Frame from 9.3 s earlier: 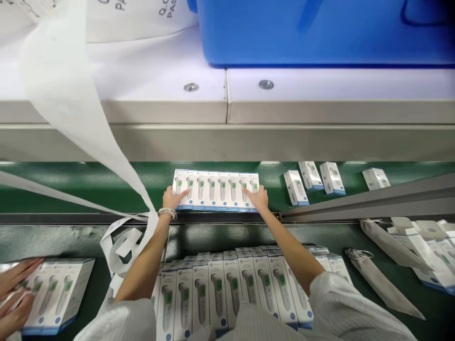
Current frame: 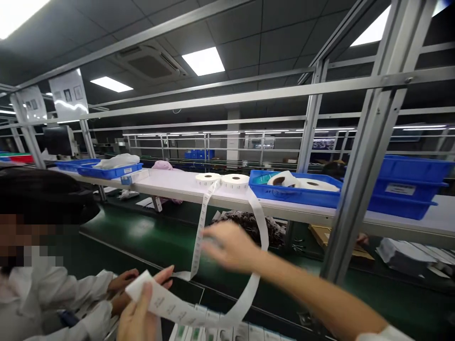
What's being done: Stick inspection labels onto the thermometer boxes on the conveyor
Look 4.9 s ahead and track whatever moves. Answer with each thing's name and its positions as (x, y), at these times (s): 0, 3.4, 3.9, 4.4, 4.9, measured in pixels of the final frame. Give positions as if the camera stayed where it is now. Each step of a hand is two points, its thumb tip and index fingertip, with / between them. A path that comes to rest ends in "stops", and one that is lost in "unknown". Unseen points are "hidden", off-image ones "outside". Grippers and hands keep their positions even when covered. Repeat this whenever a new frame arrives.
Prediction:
QC PASS label strip: (259, 260) hidden hidden hidden (251, 269)

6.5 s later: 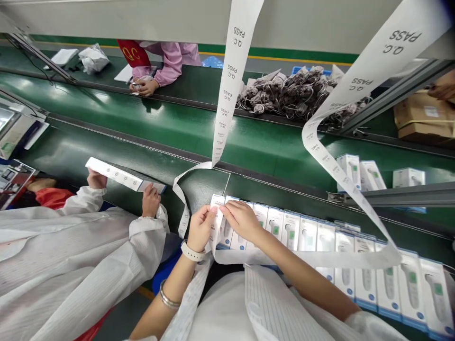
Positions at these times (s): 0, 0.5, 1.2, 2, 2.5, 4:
QC PASS label strip: (341, 180) (337, 177) (341, 180) (350, 186) (347, 182) (354, 188)
left hand: (216, 208)/(219, 215) (220, 196)/(217, 205) (212, 198)/(207, 209) (229, 216)/(230, 213) (235, 205)/(235, 213) (248, 214)/(249, 212)
right hand: (223, 209)/(227, 217) (230, 205)/(222, 192) (220, 208)/(218, 194) (235, 217)/(233, 214) (238, 206)/(239, 212) (256, 214)/(253, 213)

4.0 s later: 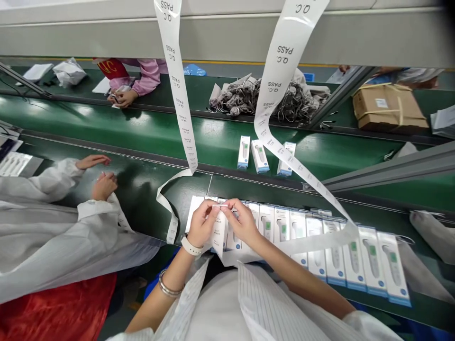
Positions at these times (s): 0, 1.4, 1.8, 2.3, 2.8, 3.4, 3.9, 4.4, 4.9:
QC PASS label strip: (302, 175) (303, 169) (305, 171) (305, 177) (298, 166) (290, 164) (295, 161) (311, 170) (291, 160)
left hand: (218, 209)/(220, 207) (216, 203)/(214, 214) (216, 204)/(216, 216) (230, 224)/(231, 219) (241, 211)/(241, 220) (239, 202)/(236, 212) (234, 209)/(230, 224) (264, 231)/(262, 225) (261, 213)/(260, 222)
right hand: (225, 209)/(224, 208) (228, 214)/(224, 201) (229, 204)/(228, 197) (238, 225)/(237, 221) (246, 209)/(247, 220) (251, 214)/(240, 203) (241, 206)/(241, 201) (270, 229)/(267, 226) (265, 213)/(267, 222)

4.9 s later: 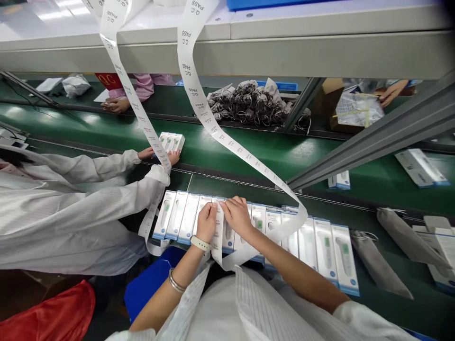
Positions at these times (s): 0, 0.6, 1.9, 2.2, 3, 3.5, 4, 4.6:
QC PASS label strip: (245, 156) (239, 154) (246, 157) (244, 154) (235, 152) (236, 150) (235, 150) (232, 148)
left hand: (217, 203)/(217, 212) (218, 197)/(216, 207) (225, 209)/(220, 222) (234, 205)/(232, 215) (231, 204)/(230, 210) (237, 198)/(231, 204) (237, 200)/(231, 206) (230, 200)/(227, 207)
right hand: (221, 203)/(225, 213) (230, 208)/(219, 199) (230, 216)/(232, 220) (240, 203)/(240, 207) (246, 211)/(238, 204) (241, 224)/(234, 216) (246, 214)/(239, 203) (242, 211)/(232, 202)

